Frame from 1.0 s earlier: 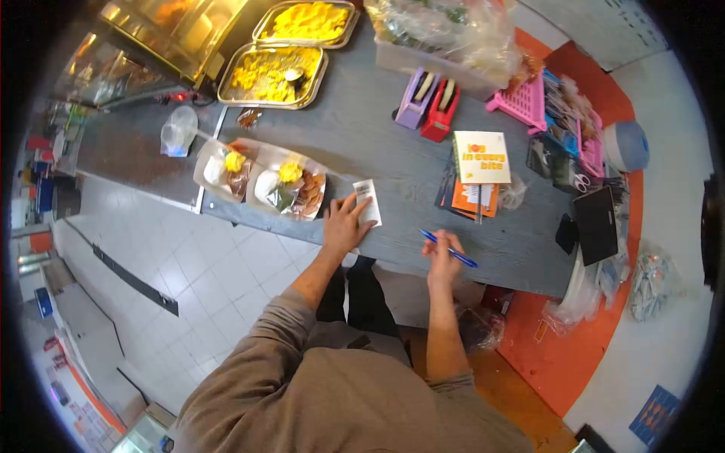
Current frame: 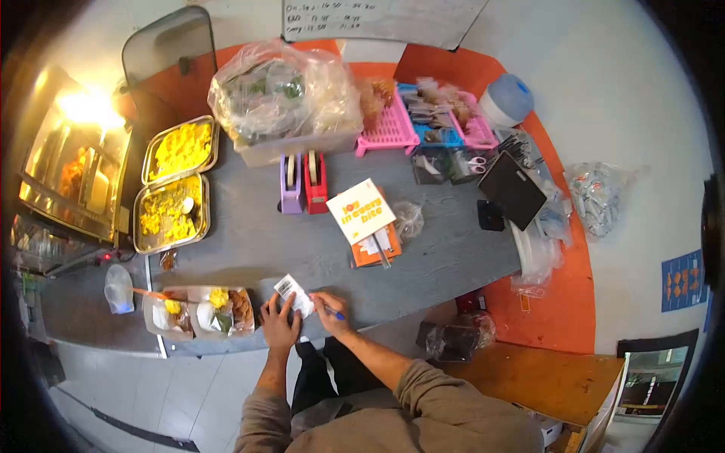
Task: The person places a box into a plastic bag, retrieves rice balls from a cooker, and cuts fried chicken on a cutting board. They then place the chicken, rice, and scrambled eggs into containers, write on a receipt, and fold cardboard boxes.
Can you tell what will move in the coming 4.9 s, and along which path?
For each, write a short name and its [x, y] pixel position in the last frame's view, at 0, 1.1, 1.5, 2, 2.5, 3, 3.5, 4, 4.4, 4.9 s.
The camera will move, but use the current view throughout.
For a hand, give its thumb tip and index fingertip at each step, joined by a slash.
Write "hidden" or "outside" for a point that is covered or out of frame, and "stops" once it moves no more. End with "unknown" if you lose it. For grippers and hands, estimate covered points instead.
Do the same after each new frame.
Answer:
blue ballpoint pen: [330, 310] [318, 313] [323, 313] [327, 315] [300, 295] [291, 258] stops
white paper receipt: [294, 296] [295, 293] [295, 293] [296, 293] [292, 278] [293, 245] stops
left hand: [299, 313]/[293, 296] [302, 313]/[291, 293] [302, 313]/[291, 292] [301, 312]/[291, 292] [298, 319]/[283, 311] [214, 332]/[211, 331] [148, 309]/[147, 312] [77, 277]/[80, 273] [196, 103]/[200, 104] [140, 272]/[144, 263]
right hand: [315, 297]/[313, 296] [309, 301]/[311, 305] [309, 303]/[312, 308] [317, 299]/[318, 305] [301, 291]/[287, 285] [250, 327]/[243, 322] [199, 323]/[198, 317] [227, 110]/[249, 101] [206, 291]/[209, 261] [250, 314]/[227, 304]

